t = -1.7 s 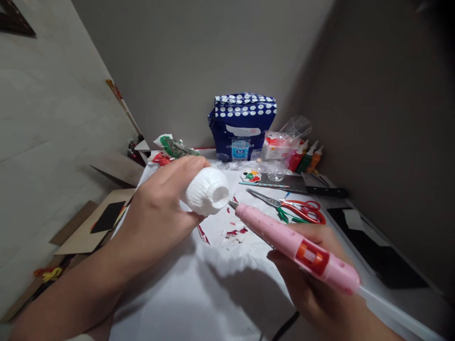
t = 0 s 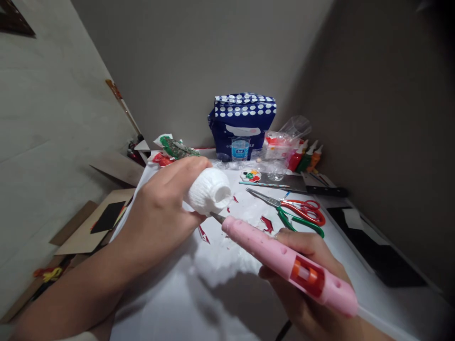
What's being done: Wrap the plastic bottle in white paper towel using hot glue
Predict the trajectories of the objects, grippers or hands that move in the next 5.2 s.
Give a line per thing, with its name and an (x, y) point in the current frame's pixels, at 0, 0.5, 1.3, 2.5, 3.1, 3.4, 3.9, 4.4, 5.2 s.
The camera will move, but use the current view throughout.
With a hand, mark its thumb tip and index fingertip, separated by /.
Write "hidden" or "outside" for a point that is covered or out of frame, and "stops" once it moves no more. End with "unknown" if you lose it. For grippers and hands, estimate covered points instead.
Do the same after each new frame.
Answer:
bottle wrapped in white paper towel: (207, 190) (187, 186) (200, 230) (207, 230) (209, 238) (212, 233) (202, 214) (208, 230) (182, 114)
pink hot glue gun: (287, 264) (288, 229) (273, 272) stops
left hand: (205, 195)/(217, 174) (203, 195)/(196, 165) (222, 270)/(223, 202) (220, 249)/(233, 191) (246, 263)/(232, 196) (241, 253)/(235, 193) (214, 236)/(209, 184) (220, 252)/(223, 209) (216, 198)/(193, 177)
right hand: (269, 269)/(268, 250) (291, 220)/(276, 242) (221, 322)/(211, 167) (204, 276)/(200, 206) (194, 285)/(201, 223) (201, 255)/(209, 214) (279, 170)/(274, 209) (233, 234)/(242, 211) (250, 161)/(245, 158)

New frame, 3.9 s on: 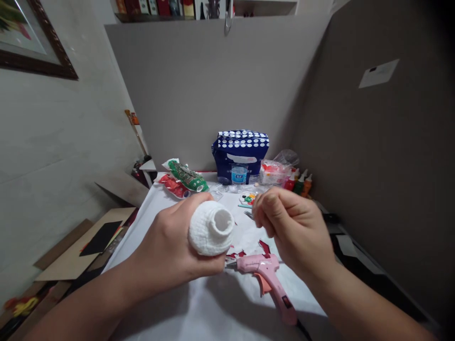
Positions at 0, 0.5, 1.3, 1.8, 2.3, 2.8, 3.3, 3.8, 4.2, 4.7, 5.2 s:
bottle wrapped in white paper towel: (209, 227) (214, 240) (198, 151) (161, 152) (159, 148) (170, 147) (184, 145) (168, 139) (175, 143) (170, 137) (212, 149)
pink hot glue gun: (267, 273) (267, 273) (267, 273) (267, 273) (267, 273) (267, 273) (267, 273) (267, 273) (268, 270) (280, 256) (262, 261)
left hand: (217, 248)/(216, 203) (222, 260)/(226, 222) (220, 216)/(202, 198) (217, 220)/(218, 181) (213, 209)/(215, 190) (220, 222)/(228, 202) (223, 233)/(230, 197) (213, 209)/(215, 181) (215, 206)/(214, 187) (213, 213)/(214, 184) (222, 250)/(235, 203)
right hand: (263, 194)/(263, 223) (233, 240)/(239, 221) (247, 186)/(243, 184) (224, 215)/(216, 212) (231, 206)/(233, 215) (225, 223)/(236, 223) (225, 221)/(234, 228) (246, 243)/(262, 255) (280, 289)/(276, 279) (276, 265)/(279, 282) (259, 261)/(253, 256)

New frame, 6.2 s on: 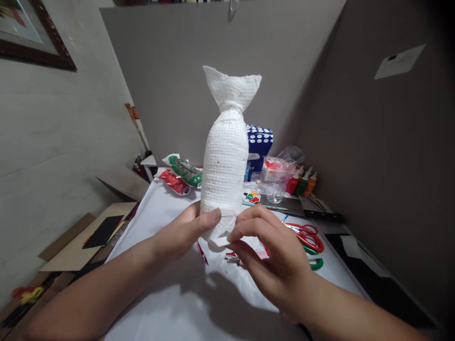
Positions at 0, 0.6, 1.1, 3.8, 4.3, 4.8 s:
bottle wrapped in white paper towel: (225, 159) (227, 153) (219, 145) (220, 142) (214, 139) (208, 152)
pink hot glue gun: (259, 254) (259, 254) (259, 254) hidden (324, 245) (267, 267)
left hand: (219, 207)/(239, 194) (227, 254)/(241, 200) (219, 249)/(230, 192) (218, 257)/(235, 197) (212, 270)/(237, 205) (215, 273)/(245, 212)
right hand: (235, 243)/(232, 246) (242, 238)/(233, 244) (273, 302)/(289, 306) unknown

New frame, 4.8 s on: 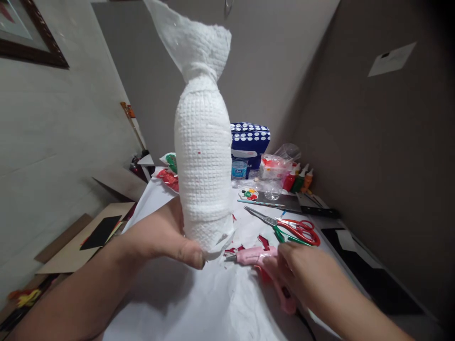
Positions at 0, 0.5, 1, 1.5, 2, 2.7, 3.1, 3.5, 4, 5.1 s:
bottle wrapped in white paper towel: (203, 148) (209, 155) (211, 160) (216, 164) (206, 160) (211, 159) (196, 161) (188, 159) (193, 156) (200, 144)
small red-handled scissors: (296, 225) (296, 225) (296, 225) (296, 225) (296, 225) (296, 225) (296, 225) (296, 225) (296, 225) (299, 217)
left hand: (212, 267)/(242, 208) (226, 264)/(248, 206) (231, 262)/(251, 218) (233, 270)/(256, 228) (216, 264)/(249, 244) (225, 267)/(249, 221) (236, 257)/(242, 215) (237, 253)/(240, 221) (234, 259)/(239, 219) (221, 233)/(230, 201)
right hand: (265, 258)/(280, 278) (217, 267)/(217, 192) (227, 252)/(219, 207) (230, 238)/(234, 218) (265, 211)/(267, 229) (236, 250)/(238, 220) (234, 249)/(251, 219) (247, 246)/(251, 244) (252, 254)/(251, 256) (302, 219)/(304, 220)

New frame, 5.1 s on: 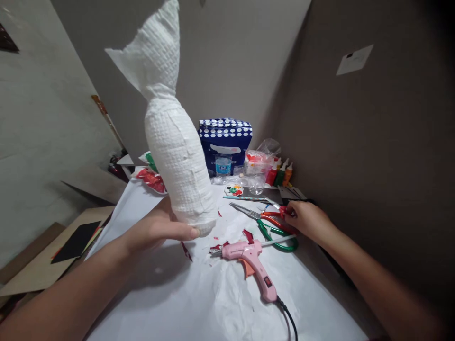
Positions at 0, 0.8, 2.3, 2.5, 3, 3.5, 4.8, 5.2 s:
bottle wrapped in white paper towel: (174, 142) (170, 157) (191, 161) (197, 165) (215, 176) (221, 181) (250, 212) (248, 219)
small red-handled scissors: (280, 209) (230, 239) (246, 250) (247, 253) (247, 265) (246, 269) (243, 263) (241, 266)
left hand: (200, 234)/(210, 200) (188, 221)/(210, 204) (209, 269)/(225, 237) (212, 268)/(228, 234) (210, 287)/(234, 242) (201, 307)/(234, 229) (209, 265)/(219, 217) (203, 261)/(222, 227)
right hand: (282, 211)/(285, 212) (230, 255)/(242, 251) (256, 259)/(266, 262) (262, 255)/(269, 264) (259, 271)/(269, 275) (258, 274)/(267, 279) (250, 272)/(255, 282) (249, 278)/(251, 286)

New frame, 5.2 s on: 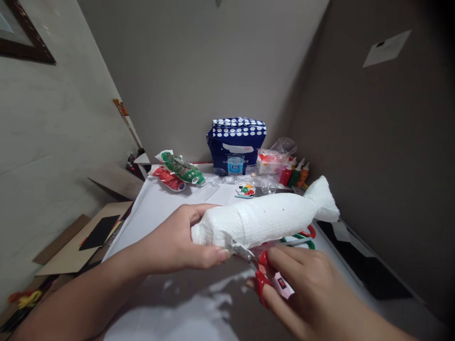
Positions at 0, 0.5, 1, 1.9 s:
bottle wrapped in white paper towel: (264, 218) (257, 210) (256, 207) (254, 205)
small red-handled scissors: (257, 264) (250, 261) (251, 260) (250, 255)
left hand: (220, 256)/(238, 224) (227, 248)/(234, 220) (233, 247)/(236, 206) (233, 244)/(232, 207)
right hand: (265, 276)/(267, 285) (258, 267)/(264, 278) (254, 273)/(265, 279) (257, 266)/(265, 277)

